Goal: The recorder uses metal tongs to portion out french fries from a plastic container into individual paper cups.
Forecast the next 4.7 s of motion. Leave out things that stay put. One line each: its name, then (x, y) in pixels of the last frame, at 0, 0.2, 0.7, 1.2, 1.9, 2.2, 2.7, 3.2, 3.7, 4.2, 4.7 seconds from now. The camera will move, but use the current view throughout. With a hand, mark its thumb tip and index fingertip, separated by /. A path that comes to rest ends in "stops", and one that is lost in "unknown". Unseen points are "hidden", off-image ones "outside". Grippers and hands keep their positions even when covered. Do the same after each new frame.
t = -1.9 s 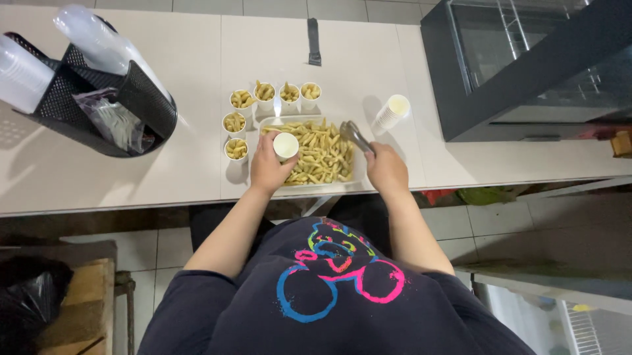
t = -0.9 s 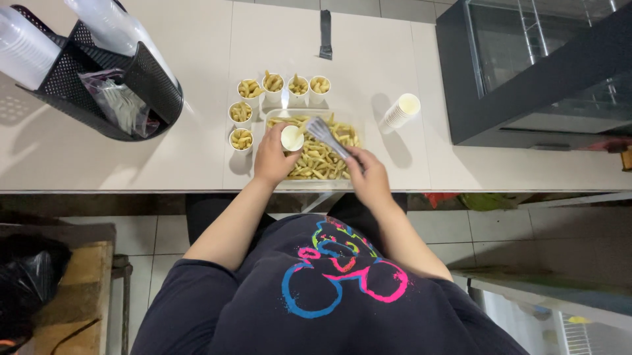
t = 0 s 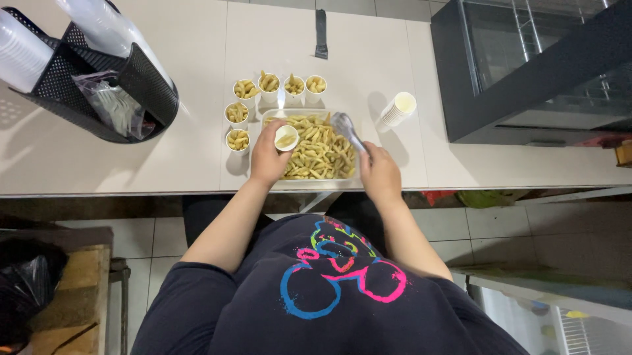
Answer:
metal tongs: (351, 135) (326, 137) (330, 134) (314, 141) (307, 129) (316, 130) (318, 129) (324, 129) (312, 127) (308, 132) (310, 132)
left hand: (291, 148)/(282, 123) (294, 150)/(291, 130) (290, 152)/(286, 126) (292, 152)/(284, 128) (292, 154)/(285, 130) (293, 156)/(286, 132) (294, 155)/(287, 132) stops
right hand: (363, 153)/(365, 144) (340, 158)/(341, 142) (335, 147)/(333, 131) (329, 152)/(327, 140) (330, 149)/(323, 132) (335, 149)/(334, 133) (335, 146)/(333, 134) (340, 140)/(338, 151) (325, 141)/(322, 148) (319, 147)/(319, 148) (324, 149)/(326, 142)

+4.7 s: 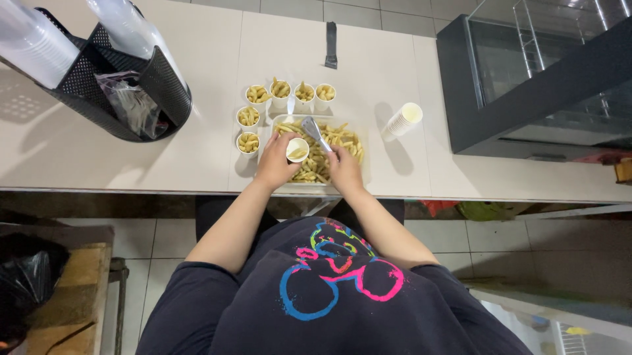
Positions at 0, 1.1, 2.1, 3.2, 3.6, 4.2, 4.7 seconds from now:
metal tongs: (317, 136) (326, 162) (350, 142) (345, 156) (340, 162) (360, 149) (368, 146)
right hand: (330, 153)/(332, 147) (347, 178)/(344, 166) (361, 158)/(363, 149) (363, 165)/(363, 161) (358, 171)/(357, 167) (378, 161)/(378, 156) (384, 159)/(384, 157)

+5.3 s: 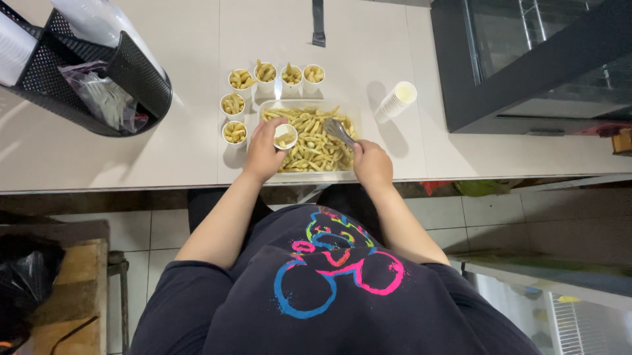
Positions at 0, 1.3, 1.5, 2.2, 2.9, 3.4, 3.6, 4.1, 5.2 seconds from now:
metal tongs: (341, 134) (333, 130) (315, 138) (315, 146) (349, 125) (358, 130) (344, 132) (333, 150) (348, 128)
right hand: (356, 145)/(356, 143) (355, 147)/(352, 141) (335, 156)/(334, 145) (336, 164)/(335, 149) (365, 147)/(365, 138) (368, 144)/(373, 142) (352, 143)/(355, 139) (341, 163)/(345, 156) (362, 133)/(364, 140)

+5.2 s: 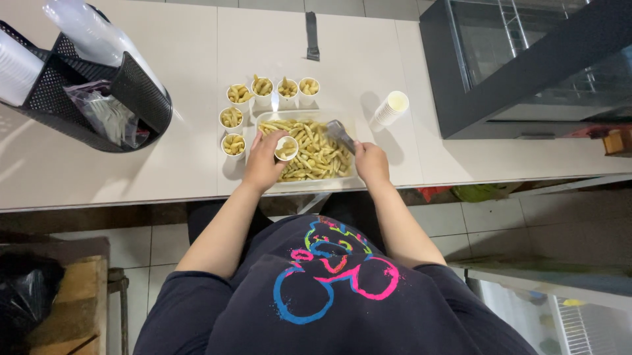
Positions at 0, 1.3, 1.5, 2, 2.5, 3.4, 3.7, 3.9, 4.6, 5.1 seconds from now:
metal tongs: (343, 137) (317, 154) (309, 156) (322, 148) (345, 138) (328, 141) (328, 143) (322, 154) (301, 155) (338, 135)
right hand: (357, 141)/(359, 148) (334, 167)/(336, 156) (325, 171)/(326, 159) (340, 163)/(341, 152) (360, 150)/(356, 155) (341, 150)/(336, 158) (350, 160)/(343, 151) (348, 165)/(341, 155) (324, 163)/(320, 156) (360, 148)/(358, 143)

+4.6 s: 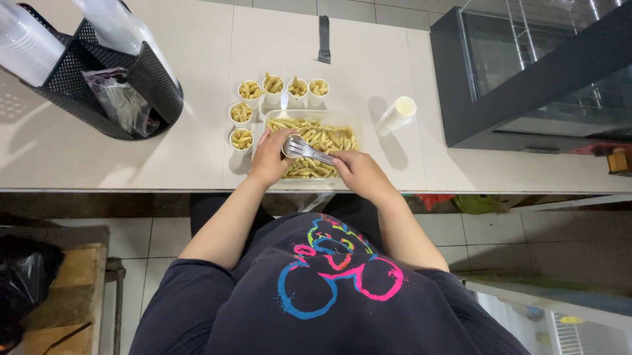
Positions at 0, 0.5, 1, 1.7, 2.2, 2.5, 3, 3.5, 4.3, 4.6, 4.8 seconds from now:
metal tongs: (312, 152) (350, 135) (356, 135) (342, 133) (329, 142) (319, 141) (334, 134) (354, 136) (332, 136) (338, 137) (338, 135)
right hand: (335, 162)/(330, 155) (371, 149)/(369, 144) (365, 149)/(368, 142) (357, 153)/(356, 140) (350, 157)/(348, 145) (341, 157)/(338, 145) (352, 154)/(352, 143) (369, 148)/(369, 146) (340, 148)/(339, 150) (349, 148)/(349, 147) (352, 154)/(352, 145)

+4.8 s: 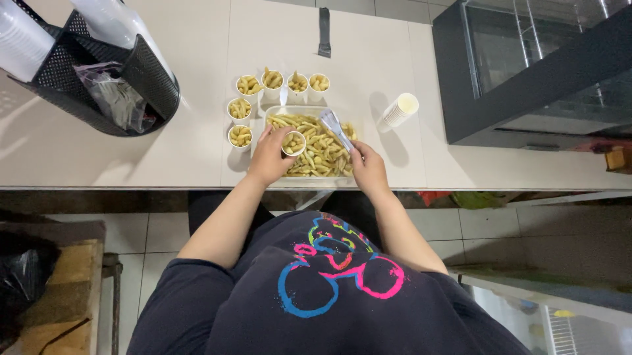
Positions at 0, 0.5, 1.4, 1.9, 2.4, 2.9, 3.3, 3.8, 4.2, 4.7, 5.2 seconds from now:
metal tongs: (338, 131) (308, 148) (351, 136) (348, 137) (345, 138) (312, 146) (325, 141) (309, 148) (306, 147) (356, 131) (336, 143)
right hand: (352, 150)/(351, 142) (327, 168)/(324, 153) (364, 148)/(360, 148) (359, 149)/(359, 146) (365, 152)/(360, 149) (336, 156)/(334, 148) (349, 155)/(348, 146) (330, 162)/(329, 153) (325, 162)/(323, 153) (372, 144)/(373, 140) (341, 155)/(345, 151)

